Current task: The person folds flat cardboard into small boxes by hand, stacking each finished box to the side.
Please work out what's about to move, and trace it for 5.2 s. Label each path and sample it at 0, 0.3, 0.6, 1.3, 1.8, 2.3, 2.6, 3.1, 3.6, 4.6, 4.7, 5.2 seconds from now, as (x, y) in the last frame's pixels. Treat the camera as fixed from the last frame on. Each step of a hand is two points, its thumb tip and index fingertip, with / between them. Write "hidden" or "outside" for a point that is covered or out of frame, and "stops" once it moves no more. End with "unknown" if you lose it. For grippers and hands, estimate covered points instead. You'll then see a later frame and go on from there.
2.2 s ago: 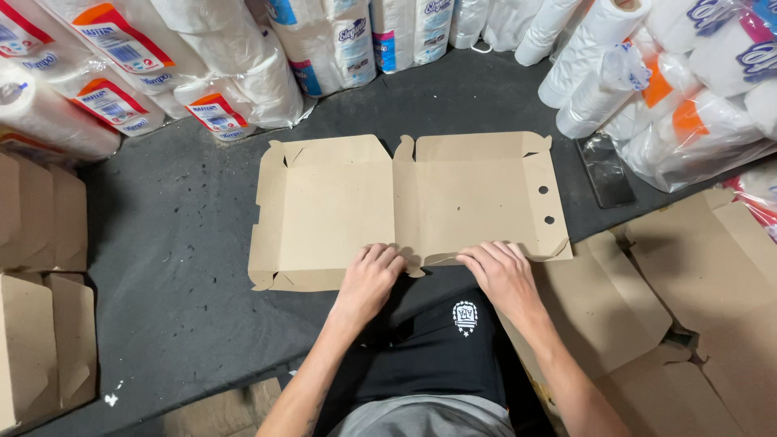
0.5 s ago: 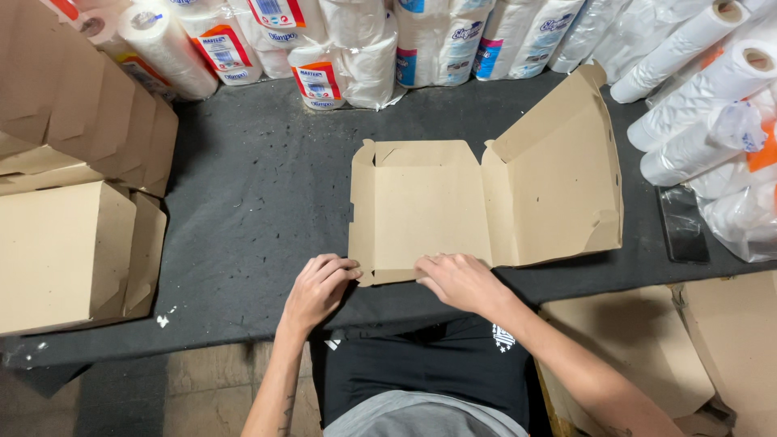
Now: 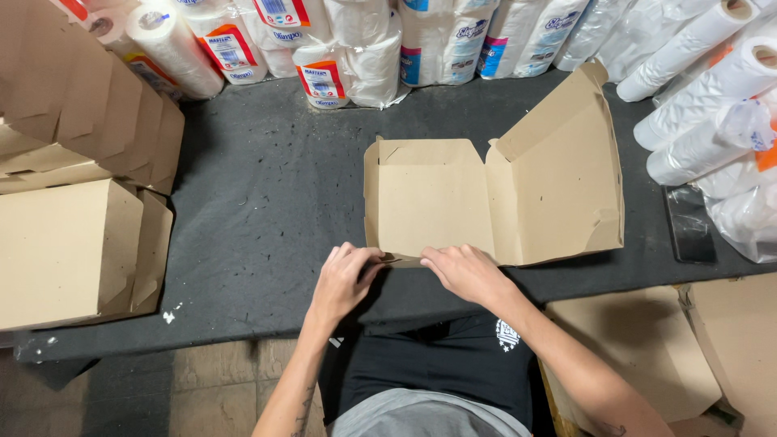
brown cardboard box: (500, 206) (501, 206) (485, 209) (478, 188) (481, 190) (469, 192) (470, 195) (457, 192) (446, 191) (446, 161) (445, 160) (440, 155)
left hand: (379, 263)/(380, 259) (386, 264)/(389, 256) (365, 249)/(366, 245) (475, 273)/(464, 247) (493, 266)/(474, 251) (466, 287)/(466, 252) (411, 236)/(411, 239) (411, 244)/(418, 231) (409, 248)/(416, 238) (337, 268)/(354, 250) (332, 261)/(339, 258) (370, 255)/(368, 247)
right hand: (426, 261)/(424, 264) (426, 265)/(424, 266) (434, 295)/(426, 295) (555, 276)/(540, 265) (555, 305)/(561, 307) (559, 290)/(564, 295) (528, 282)/(532, 279) (455, 248)/(456, 248) (448, 244)/(449, 244) (477, 301)/(474, 289) (478, 294)/(481, 293) (478, 273)/(480, 259)

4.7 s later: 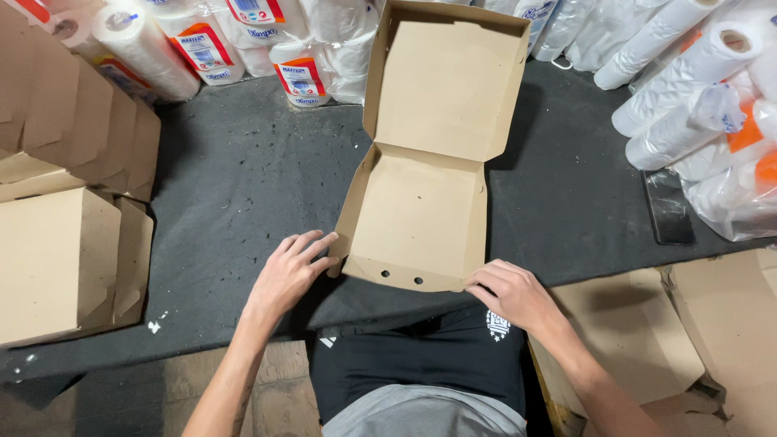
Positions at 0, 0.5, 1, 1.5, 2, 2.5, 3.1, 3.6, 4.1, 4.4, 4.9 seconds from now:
brown cardboard box: (430, 158) (423, 152) (424, 149) (423, 151) (415, 153) (420, 156) (406, 217) (367, 227) (65, 287) outside hidden
left hand: (321, 264)/(327, 261) (358, 257)/(356, 248) (352, 254)/(353, 240) (354, 254)/(356, 238) (360, 263)/(362, 251) (359, 263)/(364, 257) (319, 242)/(342, 236) (339, 272)/(317, 239) (54, 367)/(11, 394) outside unknown
right hand: (469, 290)/(471, 289) (467, 268)/(468, 255) (464, 270)/(467, 256) (459, 271)/(456, 254) (464, 268)/(465, 249) (489, 160)/(498, 140) (506, 229)/(491, 222) (449, 273)/(452, 234) (367, 355)/(348, 340) (411, 362)/(398, 347) (545, 365)/(568, 341)

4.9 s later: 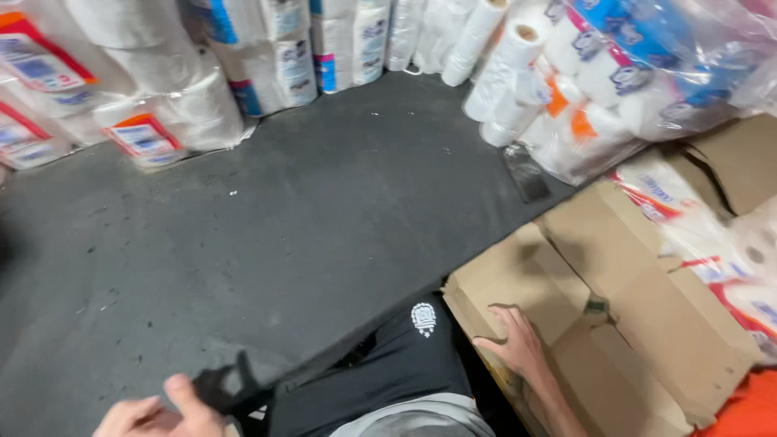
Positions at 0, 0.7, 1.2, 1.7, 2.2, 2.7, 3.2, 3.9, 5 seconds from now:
brown cardboard box: (559, 346) (648, 337) (628, 251) (271, 265) (297, 236) (300, 224) (328, 219) (294, 243) (349, 196)
right hand: (480, 340)/(491, 311) (632, 375)/(635, 373) (585, 287)/(590, 274) (299, 298)/(281, 288) (404, 263)/(394, 244) (381, 249)/(372, 238) (398, 243)/(395, 253) (326, 284)/(323, 282) (441, 317)/(442, 284)

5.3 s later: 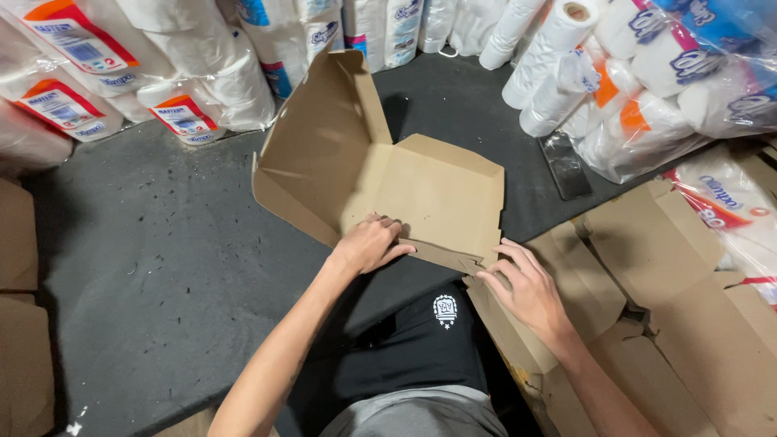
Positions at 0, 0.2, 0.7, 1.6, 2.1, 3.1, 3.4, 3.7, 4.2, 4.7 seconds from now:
brown cardboard box: (370, 192) (385, 189) (381, 190) (361, 197) (352, 195) (343, 188) (334, 176) stops
left hand: (414, 255)/(395, 239) (413, 255)/(392, 244) (411, 254)/(393, 244) (325, 259)/(328, 250) (327, 263)/(334, 252) (358, 342)/(341, 312) (338, 348)/(340, 298) (269, 317)/(267, 318) (291, 303)/(293, 301) (301, 308)/(294, 294)
right hand: (480, 278)/(492, 275) (481, 268)/(487, 266) (466, 263)/(473, 263) (382, 258)/(381, 253) (373, 251)/(375, 248) (397, 220)/(394, 212) (426, 288)/(394, 259) (417, 291)/(421, 289) (400, 283)/(405, 283) (391, 248)/(401, 230)

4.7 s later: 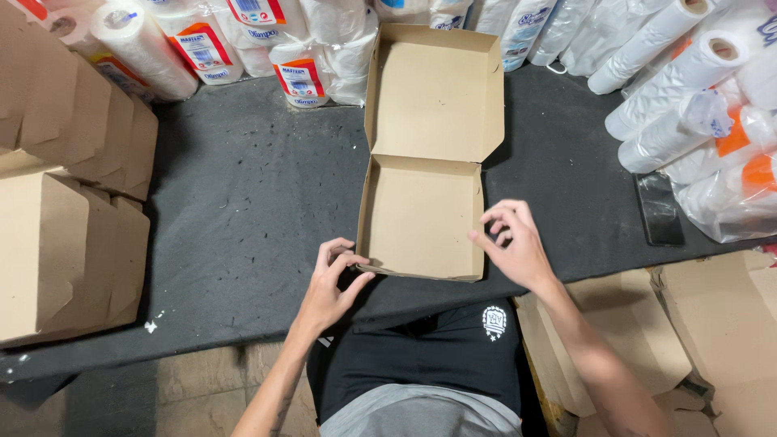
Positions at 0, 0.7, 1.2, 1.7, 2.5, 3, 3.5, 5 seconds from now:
brown cardboard box: (427, 159) (434, 179) (426, 223) (359, 236) outside hidden hidden (91, 254)
brown cardboard box with three holes: (631, 396) (631, 396) (631, 396) (631, 396) (631, 396) (631, 396) (672, 409) (472, 223)
left hand: (371, 276)/(367, 261) (369, 272)/(365, 266) (371, 257)/(366, 249) (290, 302)/(262, 279) outside (384, 301)/(376, 314) (540, 385)/(537, 372) (486, 354)/(484, 349)
right hand: (468, 242)/(481, 227) (498, 213)/(501, 187) (481, 251)/(483, 233) (411, 300)/(424, 246) (449, 343)/(444, 336) (549, 377)/(575, 359) (621, 412)/(627, 421) (456, 319)/(445, 275)

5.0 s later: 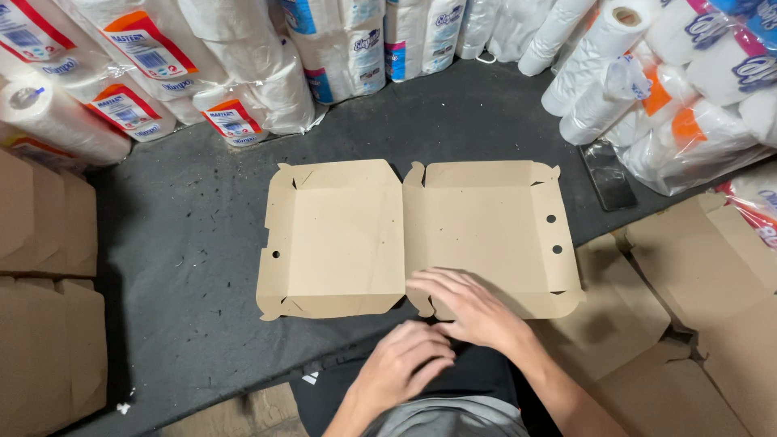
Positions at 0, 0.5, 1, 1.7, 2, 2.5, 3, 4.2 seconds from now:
brown cardboard box with three holes: (415, 239) (434, 230) (426, 222) (420, 213) (446, 200) (442, 199) (433, 204) (424, 194)
left hand: (455, 366)/(453, 360) (423, 291)/(419, 291) (422, 279)/(414, 272) (424, 275)/(416, 265) (378, 306)/(367, 280) (326, 284)/(330, 280) (341, 279)/(338, 271) (447, 267)/(422, 253)
right hand: (425, 333)/(407, 291) (484, 284)/(478, 279) (472, 270)/(464, 268) (458, 257)/(456, 265) (456, 247)/(456, 253) (403, 265)/(393, 264) (401, 277)/(395, 280) (511, 290)/(521, 288)

